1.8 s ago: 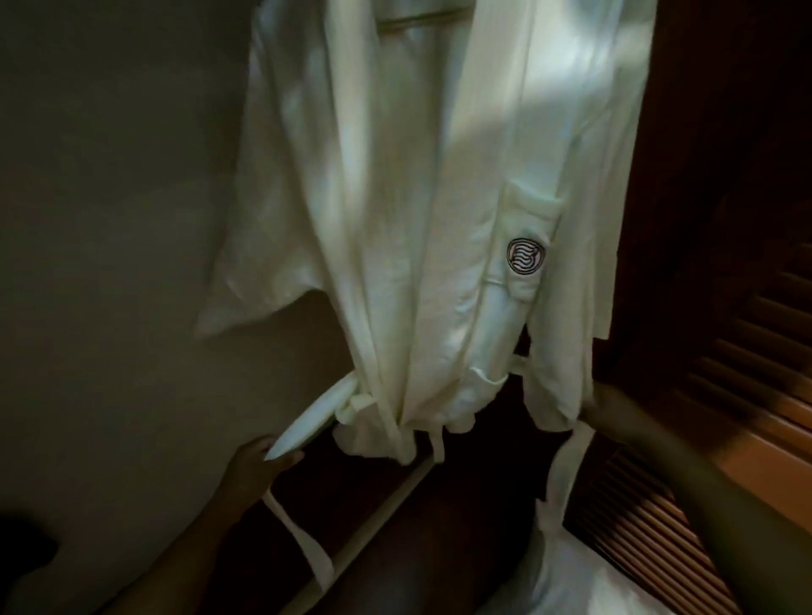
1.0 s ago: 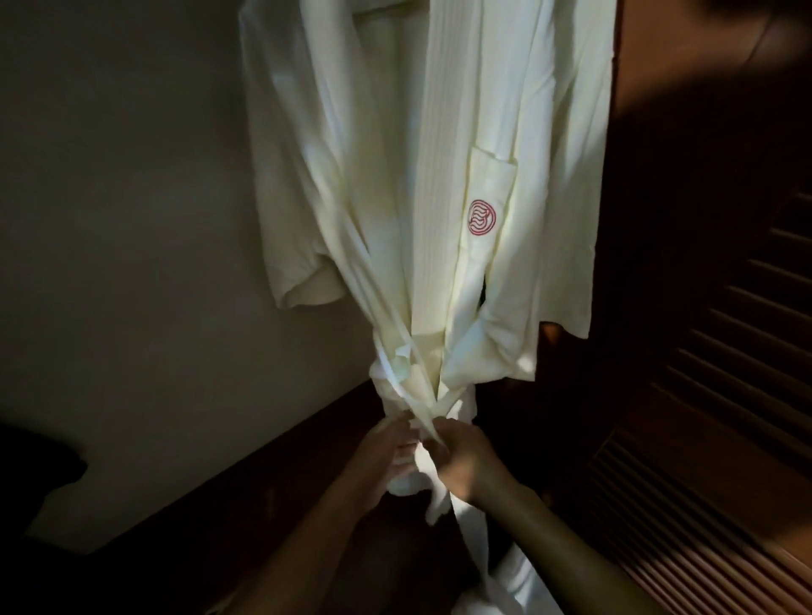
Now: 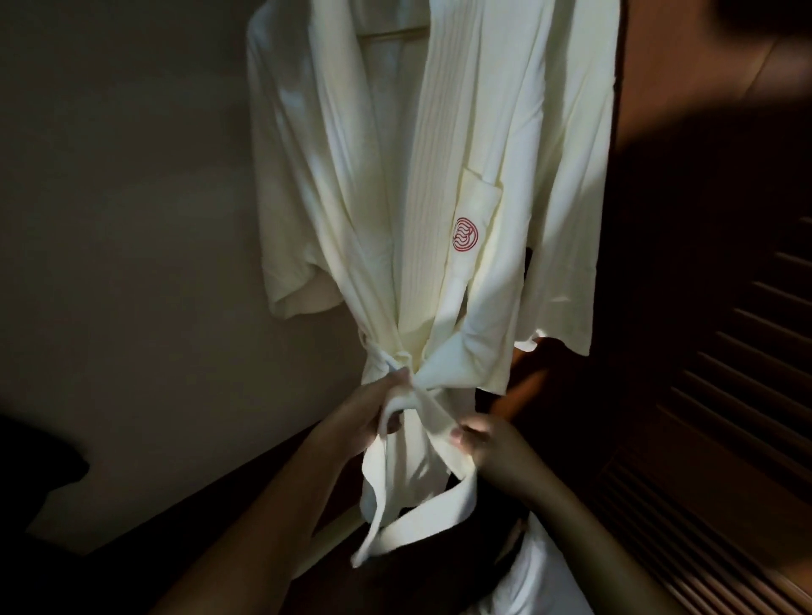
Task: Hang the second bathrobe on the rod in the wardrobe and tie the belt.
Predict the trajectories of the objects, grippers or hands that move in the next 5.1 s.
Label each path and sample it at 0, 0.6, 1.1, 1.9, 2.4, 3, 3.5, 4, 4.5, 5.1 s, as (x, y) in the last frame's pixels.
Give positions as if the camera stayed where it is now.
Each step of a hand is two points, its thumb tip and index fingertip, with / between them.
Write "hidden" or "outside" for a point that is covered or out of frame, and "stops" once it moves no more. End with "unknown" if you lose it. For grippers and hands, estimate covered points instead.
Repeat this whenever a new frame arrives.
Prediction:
white bathrobe with red logo: (412, 247) (421, 254) (412, 256) (418, 255) (416, 255) (415, 264) (417, 261) (404, 267) (397, 264) (384, 257)
white bathrobe belt: (412, 396) (412, 413) (411, 407) (416, 390) (421, 387) (410, 395) (425, 388) (403, 396) (397, 390) (360, 370)
left hand: (411, 373)/(418, 388) (424, 418)/(426, 417) (412, 409)/(410, 406) (408, 416)/(421, 417) (419, 389)/(430, 401) (402, 403)/(421, 391) (400, 406)/(417, 390) (409, 413)/(396, 430) (379, 407)/(375, 400) (361, 396)/(359, 393)
right hand: (450, 433)/(452, 443) (470, 371)/(474, 367) (407, 457)/(417, 440) (424, 396)/(415, 425) (438, 441)/(454, 458) (425, 389)/(413, 381) (416, 392)/(429, 384) (470, 260)/(471, 258) (472, 506)/(477, 479) (464, 314)/(472, 321)

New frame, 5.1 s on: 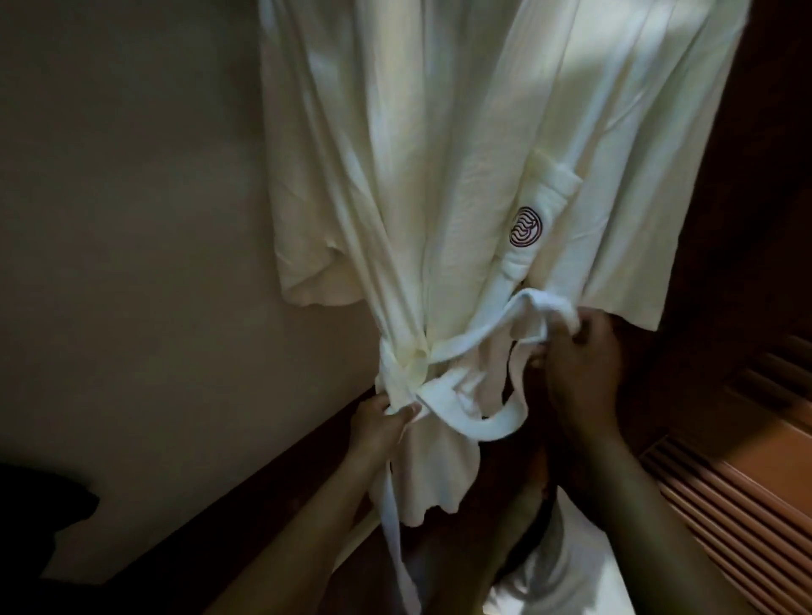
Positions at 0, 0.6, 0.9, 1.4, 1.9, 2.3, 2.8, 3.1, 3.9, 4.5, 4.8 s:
white bathrobe with red logo: (444, 247) (442, 235) (440, 227) (459, 223) (455, 220) (438, 183) (440, 173) (448, 164) (434, 171) (458, 162) (480, 168)
white bathrobe belt: (429, 380) (420, 360) (418, 325) (446, 338) (438, 337) (414, 267) stops
left hand: (419, 404)/(415, 400) (415, 386)/(420, 372) (412, 357)/(412, 373) (427, 361)/(431, 366) (404, 359)/(418, 356) (380, 194)/(382, 171) outside outside outside outside outside
right hand: (556, 312)/(564, 319) (444, 364)/(455, 380) (472, 254)/(472, 270) (446, 357)/(457, 366) (463, 368)/(460, 363) (471, 196)/(473, 168) outside outside outside (614, 30)/(637, 36) outside

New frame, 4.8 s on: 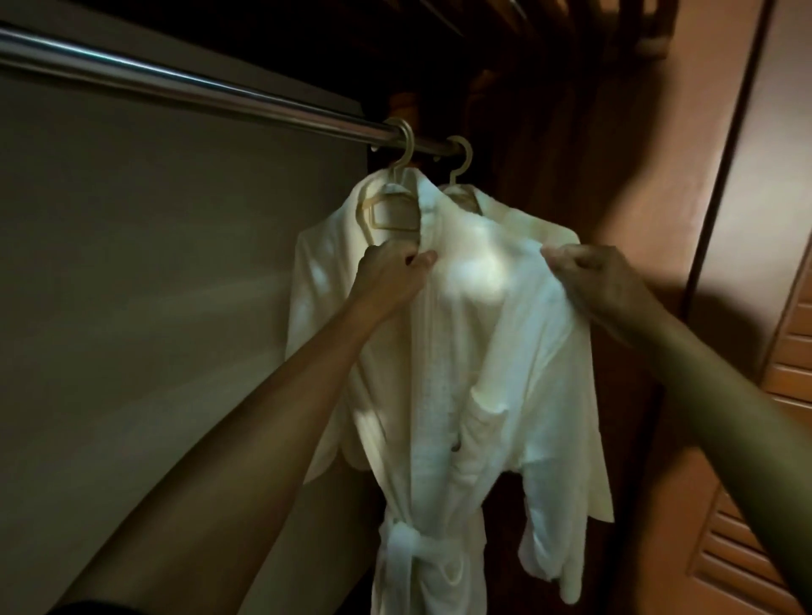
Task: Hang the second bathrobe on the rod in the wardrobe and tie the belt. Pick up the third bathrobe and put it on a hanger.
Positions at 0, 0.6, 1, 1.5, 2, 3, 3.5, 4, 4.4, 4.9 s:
white bathrobe with red logo: (431, 412) (418, 413) (432, 394) (446, 400) (437, 387) hidden hidden hidden hidden hidden
beige plastic hanger: (396, 216) (408, 216) (427, 215) (425, 219) (425, 219) hidden hidden hidden hidden hidden
left hand: (428, 251)/(410, 280) (412, 260)/(402, 235) (464, 260)/(447, 256) (430, 292)/(434, 281) (464, 465)/(476, 455) unknown
right hand: (542, 247)/(555, 285) (501, 239)/(485, 207) (502, 292)/(522, 249) (560, 373)/(571, 358) (634, 566)/(652, 530) unknown

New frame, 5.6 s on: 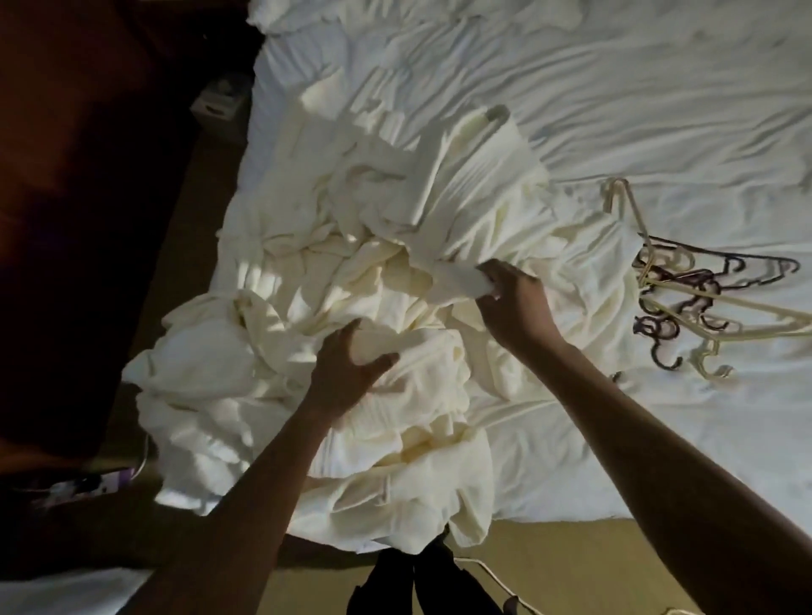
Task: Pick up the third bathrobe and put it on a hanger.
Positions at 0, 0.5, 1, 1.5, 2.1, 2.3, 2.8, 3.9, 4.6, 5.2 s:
cream white bathrobe: (476, 222) (474, 278) (417, 300) (456, 351) (668, 380) (638, 436) (669, 451) (729, 319) (726, 275) (720, 310)
left hand: (399, 352)/(357, 320) (415, 310)/(409, 292) (389, 438)/(389, 398) (403, 139)/(448, 202) (654, 150)/outside (777, 390)/(734, 283) (773, 317)/(731, 173) unknown
right hand: (489, 299)/(476, 275) (487, 430)/(455, 377) (446, 288)/(461, 290) (520, 320)/(516, 266) (757, 330)/outside (760, 341)/(754, 221) outside unknown

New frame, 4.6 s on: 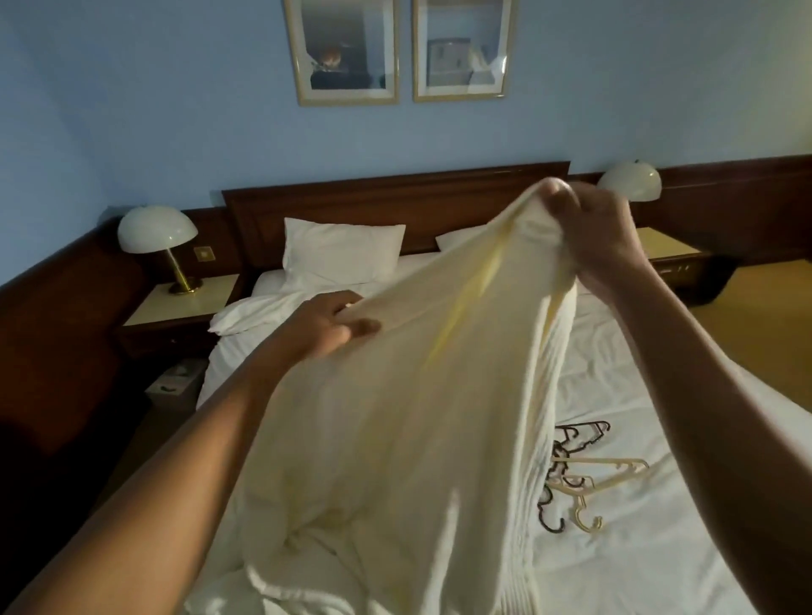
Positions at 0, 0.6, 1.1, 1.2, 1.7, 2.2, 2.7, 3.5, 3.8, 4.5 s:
cream white bathrobe: (419, 437) (490, 454) (484, 515) (482, 507) (499, 477) (499, 470) (501, 465) (498, 437) (503, 429) (499, 405)
beige plastic hanger: (491, 422) (491, 422) (491, 422) (491, 422) (500, 426) (488, 403) (517, 379) (477, 365) (509, 372) (504, 279)
left hand: (382, 318)/(368, 315) (452, 315)/(443, 318) (480, 475)/(482, 479) (483, 464)/(480, 465) (486, 428)/(481, 435) (477, 417)/(473, 423) (472, 360)/(476, 353) (511, 305)/(504, 298) (494, 321)/(502, 288) (487, 353)/(467, 344)
right hand: (543, 181)/(549, 223) (530, 349)/(531, 347) (523, 464)/(523, 472) (531, 483)/(523, 477) (542, 437)/(547, 438) (522, 385)/(520, 389) (564, 317)/(555, 308) (532, 294)/(534, 291) (506, 281)/(499, 269) (562, 190)/(557, 178)

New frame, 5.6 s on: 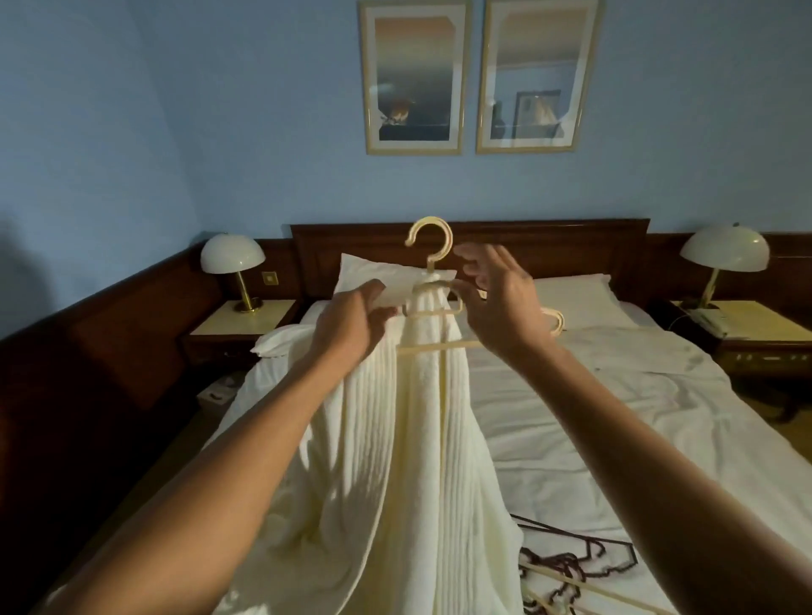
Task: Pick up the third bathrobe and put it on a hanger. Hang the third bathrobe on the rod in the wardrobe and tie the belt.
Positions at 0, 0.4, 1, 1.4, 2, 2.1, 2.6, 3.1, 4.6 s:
cream white bathrobe: (393, 476) (348, 443) (417, 409) (405, 431) (452, 334) (466, 334) (480, 324) (488, 311) hidden
beige plastic hanger: (431, 304) (398, 259) (400, 234) (403, 280) (503, 113) (502, 110) (492, 115) (451, 76) hidden
left hand: (395, 302)/(383, 302) (359, 256)/(340, 257) (371, 235)/(335, 252) (374, 277)/(342, 288) (359, 351)/(333, 340) (366, 316)/(344, 309) (421, 348)/(403, 327) (538, 373)/(468, 305) unknown
right hand: (455, 280)/(454, 260) (430, 377)/(435, 398) (440, 296)/(431, 290) (471, 302)/(479, 291) (580, 145)/(576, 137) (579, 148)/(575, 140) (573, 145)/(566, 154) (527, 116)/(531, 131) unknown

